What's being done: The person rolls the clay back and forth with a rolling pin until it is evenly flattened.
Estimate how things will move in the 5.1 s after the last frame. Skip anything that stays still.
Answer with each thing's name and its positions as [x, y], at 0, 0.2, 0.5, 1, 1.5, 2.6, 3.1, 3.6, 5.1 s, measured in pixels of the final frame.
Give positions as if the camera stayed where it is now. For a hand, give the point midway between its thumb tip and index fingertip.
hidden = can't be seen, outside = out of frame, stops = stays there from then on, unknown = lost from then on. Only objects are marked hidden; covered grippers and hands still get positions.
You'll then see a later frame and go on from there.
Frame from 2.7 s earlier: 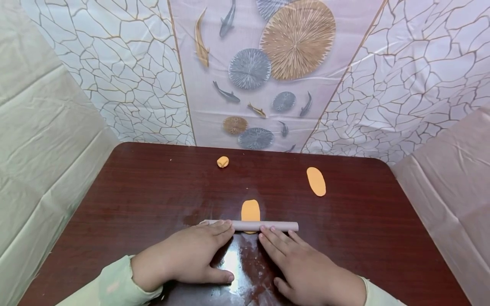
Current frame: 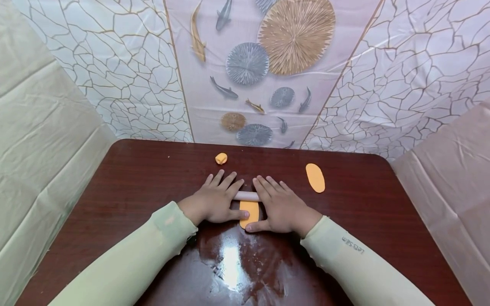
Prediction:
pale pink rolling pin: [247, 196] [247, 194] [247, 191] hidden hidden [247, 207] [247, 217] [246, 219] [247, 228]

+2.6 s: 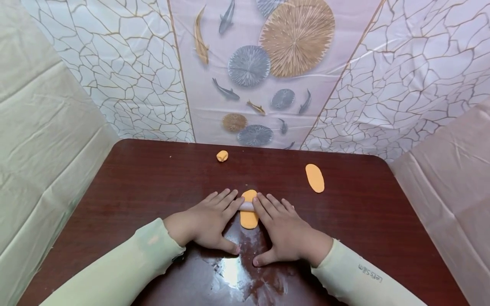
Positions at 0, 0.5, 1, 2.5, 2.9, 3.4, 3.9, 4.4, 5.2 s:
pale pink rolling pin: [247, 207] [248, 216] [247, 218] [247, 227] [247, 223] [247, 213] [247, 202] [249, 197] [247, 193]
left hand: [248, 221] [245, 235] [243, 241] [239, 248] [245, 238] [249, 214] [250, 190] unknown
right hand: [256, 228] [260, 245] [260, 240] [265, 246] [258, 245] [254, 224] [253, 199] [254, 183] [251, 179]

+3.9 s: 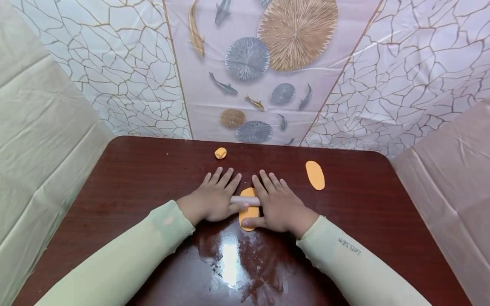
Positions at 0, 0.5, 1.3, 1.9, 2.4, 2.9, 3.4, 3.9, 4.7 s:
pale pink rolling pin: [246, 201] [247, 195] [246, 192] [247, 196] [247, 204] [246, 210] [247, 212] [246, 211] [246, 199]
right hand: [252, 198] [253, 181] [249, 178] [263, 192] [268, 209] [267, 223] [269, 230] [262, 233] [255, 211]

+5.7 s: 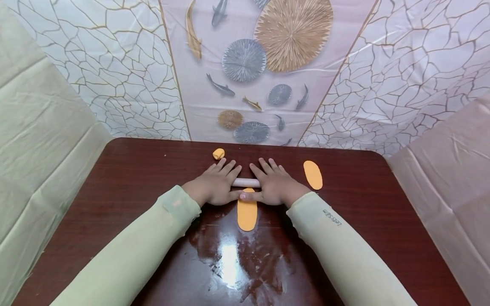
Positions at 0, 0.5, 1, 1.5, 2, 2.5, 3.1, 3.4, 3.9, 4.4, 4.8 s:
flat orange clay piece: [247, 209] [247, 209] [247, 209] [245, 209] [246, 207] [245, 203] [257, 193] [264, 186] [309, 161] [335, 155] [333, 170]
right hand: [250, 178] [250, 172] [249, 190] [250, 226] [255, 223] [257, 216] [271, 192] [282, 179] [323, 155] [349, 155] [350, 179]

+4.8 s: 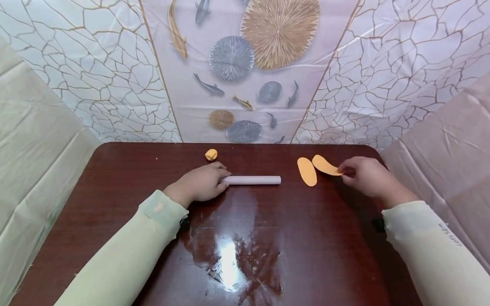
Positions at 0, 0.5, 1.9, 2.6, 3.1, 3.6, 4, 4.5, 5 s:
orange clay lump: [211, 155] [211, 155] [211, 155] [218, 156] [233, 163] [246, 198] [245, 203] stops
right hand: [344, 174] [341, 184] [219, 154] [219, 157] [234, 166] [246, 198] [245, 204] [255, 181] [259, 178]

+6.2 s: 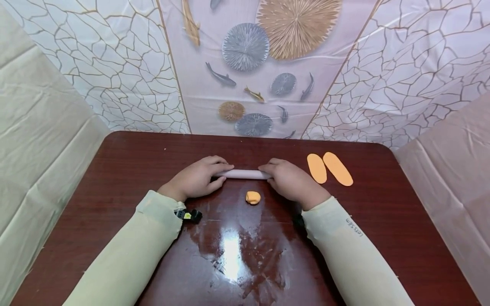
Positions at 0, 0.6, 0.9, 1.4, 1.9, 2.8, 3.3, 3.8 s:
pale pink rolling pin: [247, 174] [248, 174] [248, 173] [249, 175] [250, 185] [250, 193] stops
left hand: [235, 172] [236, 172] [238, 172] [239, 172] [241, 181] [245, 189] [246, 188] [246, 184]
right hand: [268, 174] [268, 174] [268, 174] [271, 175] [274, 183] [269, 193] [265, 195] [261, 196]

